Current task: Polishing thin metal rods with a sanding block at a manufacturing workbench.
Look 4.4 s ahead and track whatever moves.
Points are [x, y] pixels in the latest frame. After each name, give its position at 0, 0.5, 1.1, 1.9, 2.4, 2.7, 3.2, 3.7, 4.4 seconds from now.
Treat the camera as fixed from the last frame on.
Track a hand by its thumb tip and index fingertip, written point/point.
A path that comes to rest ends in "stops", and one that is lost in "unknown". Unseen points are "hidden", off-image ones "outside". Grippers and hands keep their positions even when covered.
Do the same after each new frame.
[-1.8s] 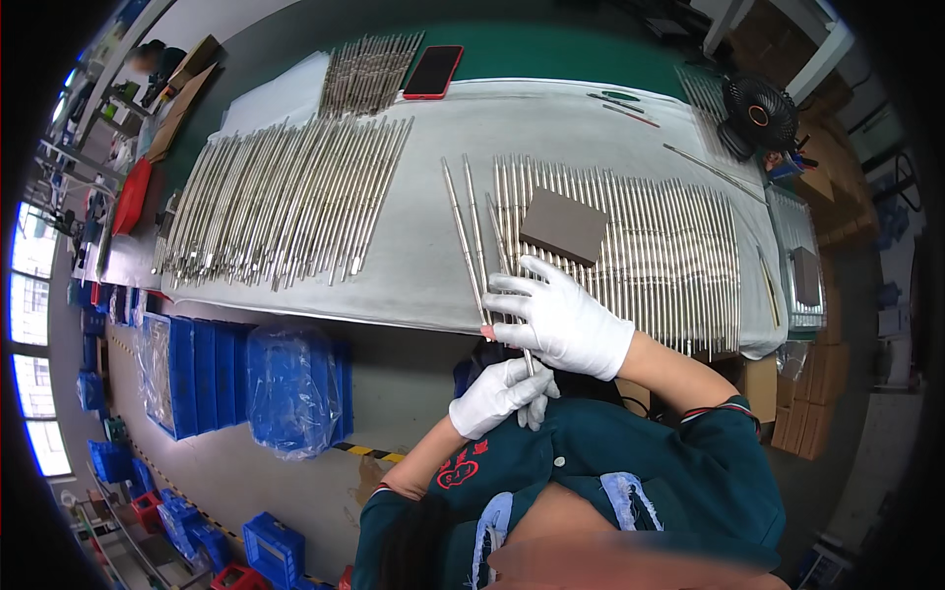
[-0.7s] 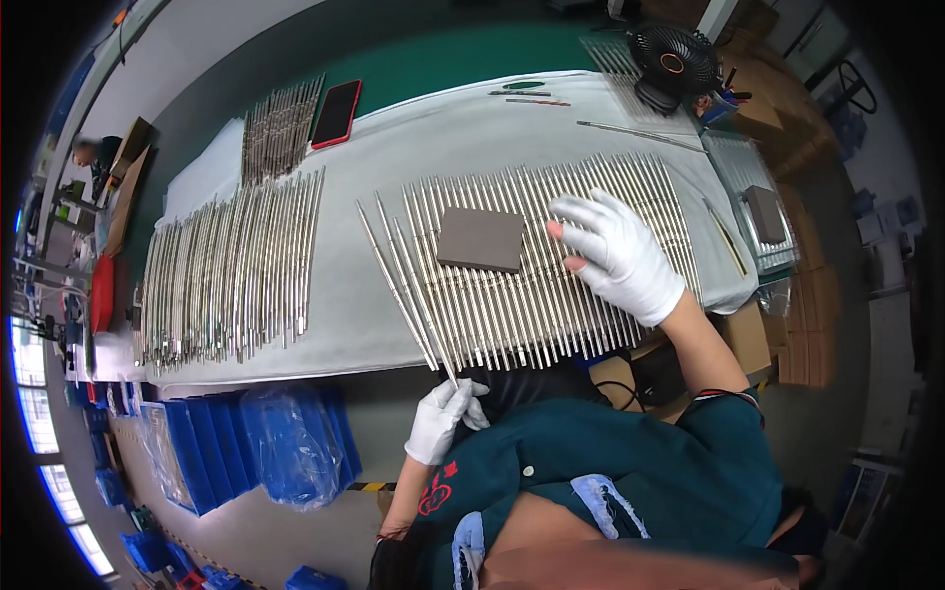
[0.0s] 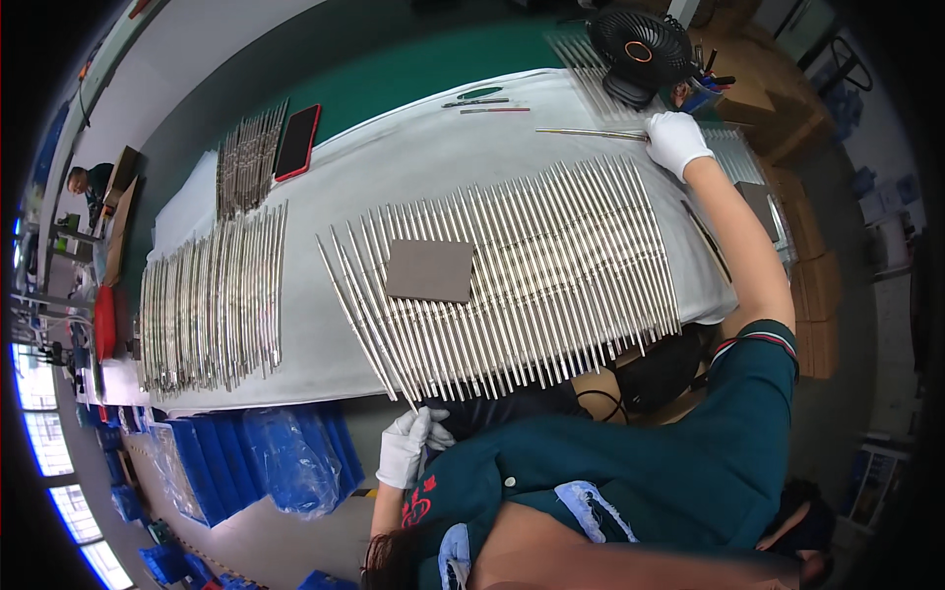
thin metal rod: [613, 134] [552, 134] [478, 290] [483, 305] [483, 305] [485, 304] [488, 302] [491, 311] [495, 301]
left hand: [422, 409]/[442, 415] [338, 356]/[373, 333] [489, 362]/[503, 364] [504, 368]/[508, 356] [506, 370]/[512, 357] [508, 369]/[514, 357] [512, 371]/[516, 357] [517, 382]/[520, 365] [521, 376]/[524, 357]
right hand: [651, 139]/[654, 134] [609, 136]/[608, 120] [492, 170]/[483, 131] [472, 197]/[463, 192] [472, 197]/[462, 191] [473, 197]/[463, 194] [475, 198]/[465, 196] [473, 195]/[466, 196] [484, 195]/[468, 193]

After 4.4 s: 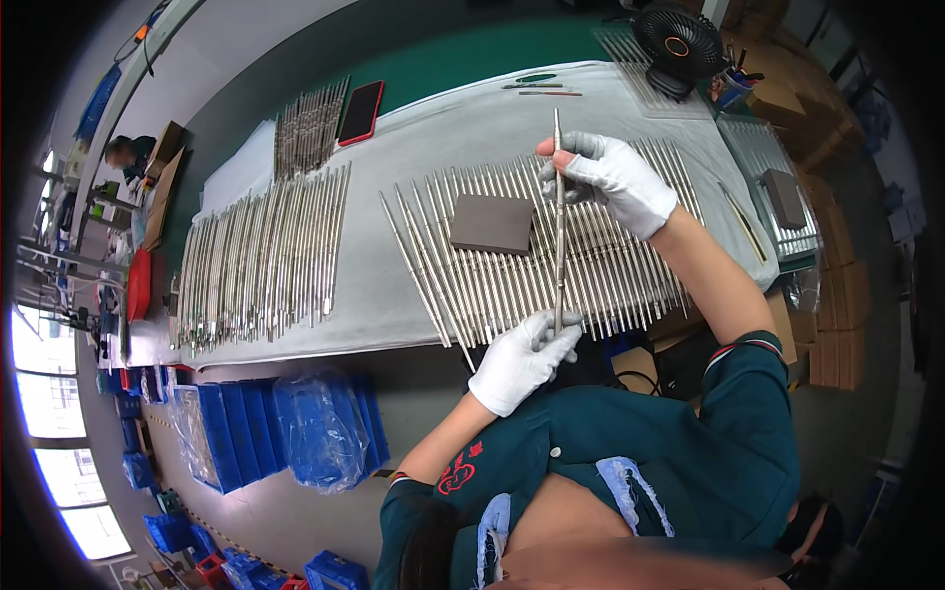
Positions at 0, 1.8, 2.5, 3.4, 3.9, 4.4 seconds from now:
gray sanding block: [783, 199] [768, 164] [552, 242] [536, 251] [541, 234] [587, 203]
thin metal rod: [560, 246] [570, 249] [572, 291] [548, 300] [555, 282] [527, 245]
left hand: [574, 332]/[576, 318] [569, 283]/[573, 267] [575, 312]/[564, 268] [558, 306]/[548, 271] [558, 301]/[542, 267] [538, 300]/[517, 260]
right hand: [552, 152]/[535, 154] [756, 190]/[771, 158] [586, 265]/[553, 248] [574, 264]/[540, 253] [572, 256]/[540, 243] [612, 240]/[579, 216]

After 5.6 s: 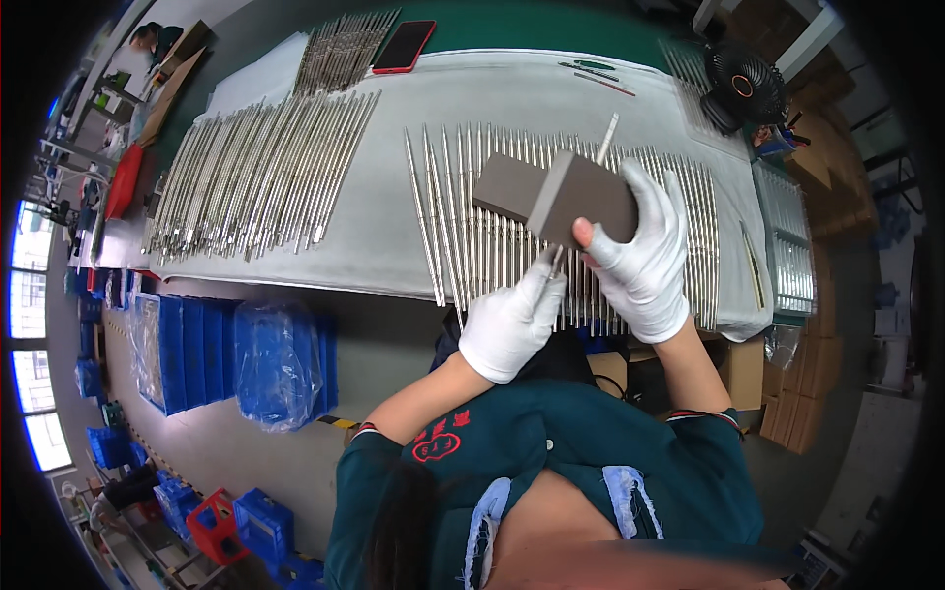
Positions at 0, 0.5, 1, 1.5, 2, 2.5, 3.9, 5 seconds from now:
gray sanding block: [582, 202] [780, 208] [795, 250] stops
thin metal rod: [560, 254] [525, 212] [522, 220] [573, 246] [697, 145] [707, 148] [698, 142] [698, 142]
thin metal rod: [449, 239] [449, 239] [449, 239] [449, 239] [449, 239] [449, 239] [614, 184] [694, 151]
left hand: [552, 284]/[547, 243] [522, 273]/[510, 235] [522, 266]/[515, 241] [559, 293]/[554, 264] [435, 264]/[456, 254] [370, 292]/[391, 290] [477, 315]/[500, 336] [437, 201]/[424, 182]
right hand: [589, 244]/[573, 217] [768, 228]/[786, 196] [787, 254]/[808, 246] [613, 260]/[575, 244] [699, 154]/[700, 143] [714, 152]/[717, 145] [627, 185]/[607, 173] [550, 243]/[551, 155]

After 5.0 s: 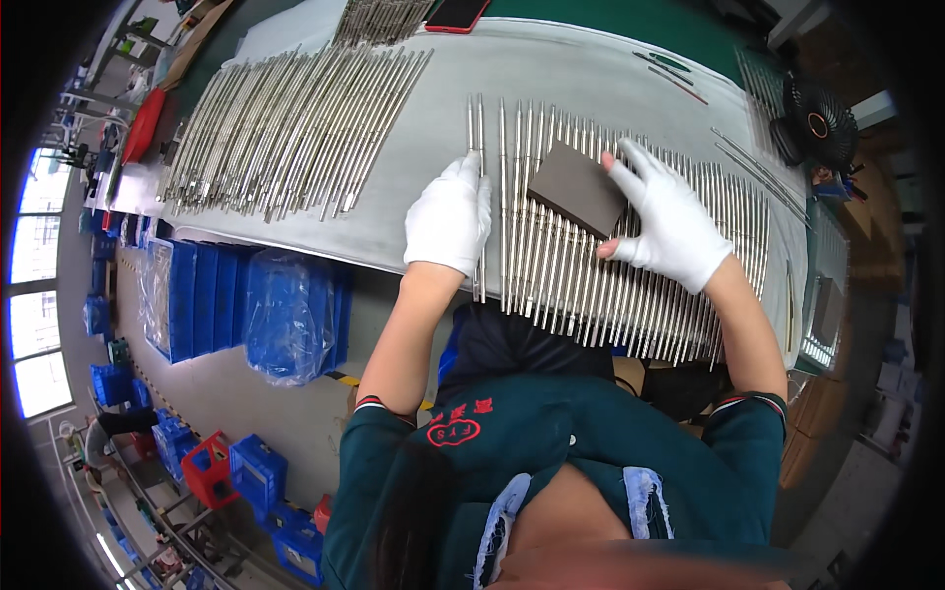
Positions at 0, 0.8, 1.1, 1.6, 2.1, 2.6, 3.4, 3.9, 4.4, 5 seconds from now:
gray sanding block: [577, 189] [506, 50] [497, 54] [486, 56] [469, 69] [451, 83] [449, 81] [497, 83] [472, 65] [575, 65]
bunch of about eight metal rods: [520, 206] [528, 200] [524, 208] [526, 210] [526, 226] [491, 222] [490, 226] [517, 224] [474, 213] [453, 200]
left hand: [485, 180]/[473, 156] [512, 318]/[495, 231] [511, 332]/[504, 235] [516, 336]/[503, 236] [555, 354]/[581, 276] [506, 339]/[515, 269] [495, 330]/[511, 275] [533, 346]/[562, 304] [480, 331]/[494, 283] [586, 354]/[606, 277]
right hand: [600, 247]/[616, 151] [530, 52]/[513, 59] [532, 45]/[490, 55] [507, 56]/[487, 61] unknown

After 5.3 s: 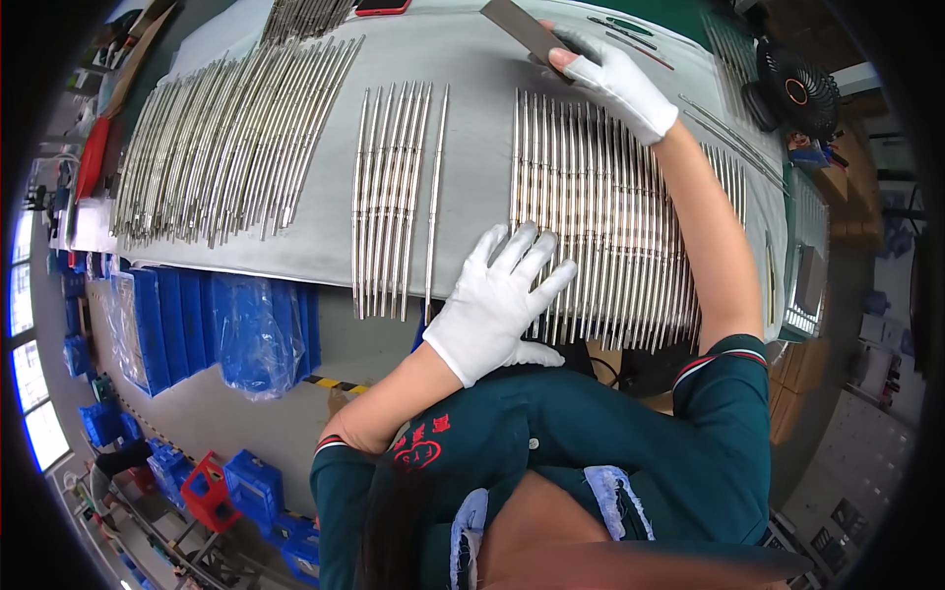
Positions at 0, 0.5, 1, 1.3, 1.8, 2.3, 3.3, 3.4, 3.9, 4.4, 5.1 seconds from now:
gray sanding block: [527, 34] [528, 57] [456, 53] [487, 53] [483, 50] [500, 52] [620, 150] [603, 145] [552, 136] [632, 75] [565, 37]
bunch of four metal rods: [532, 195] [525, 208] [485, 219] [500, 217] [500, 220] [509, 212] [452, 204] stops
left hand: [557, 360]/[569, 262] [553, 354]/[567, 261] [502, 345]/[502, 253] [524, 361]/[531, 275] [510, 361]/[525, 288] [527, 356]/[550, 287] [579, 293]/[558, 202] [577, 293]/[557, 203] [577, 296]/[559, 204] [584, 337]/[585, 235] [565, 357]/[585, 272]
right hand: [549, 49]/[543, 40] [571, 42]/[516, 59] [490, 34]/[451, 58] [520, 37]/[477, 58] [520, 36]/[474, 55] [536, 37]/[492, 55] [633, 188]/[609, 147] [621, 182]/[590, 146] [593, 169]/[556, 142] [671, 95]/[625, 77] [598, 41]/[548, 44]

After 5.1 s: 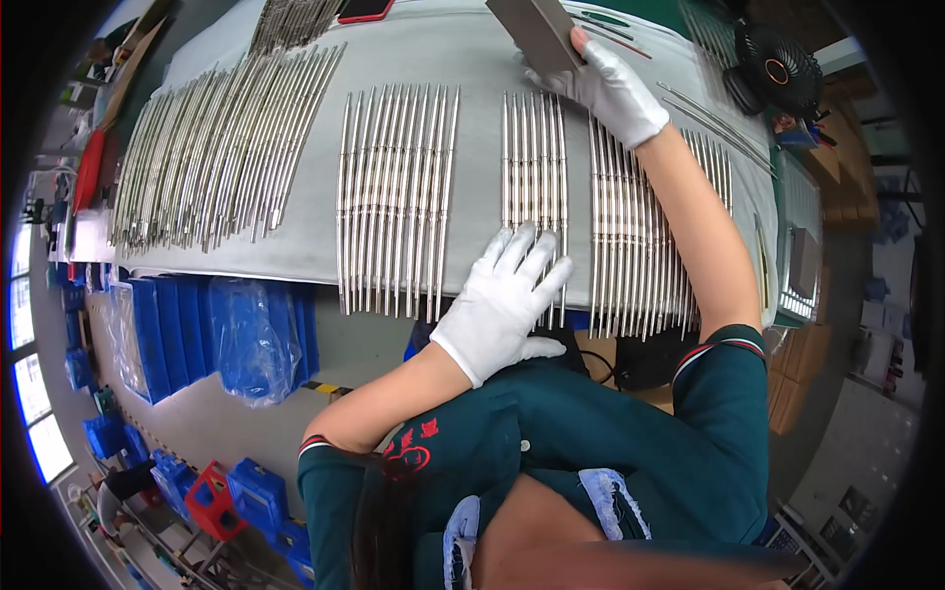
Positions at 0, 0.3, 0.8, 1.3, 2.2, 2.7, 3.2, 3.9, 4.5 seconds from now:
gray sanding block: [536, 32] [510, 45] [516, 57] [521, 56] [510, 60] [478, 57] [518, 60] [569, 26] [562, 48]
bunch of six metal rods: [534, 202] [533, 202] [534, 210] [535, 211] [531, 212] [516, 214] [536, 209] [484, 199] [471, 201]
left hand: [554, 349]/[569, 262] [559, 339]/[574, 268] [556, 337]/[575, 268] [556, 342]/[586, 277] [548, 354]/[589, 296] [525, 351]/[564, 293] [551, 351]/[593, 293] [493, 340]/[508, 261] [581, 357]/[610, 279]
right hand: [568, 34]/[521, 41] [532, 46]/[513, 53] [562, 39]/[507, 60] [565, 38]/[505, 64] [551, 40]/[495, 69] [516, 37]/[470, 65] [555, 43]/[505, 71] [615, 26]/[566, 26] [597, 45]/[554, 47]

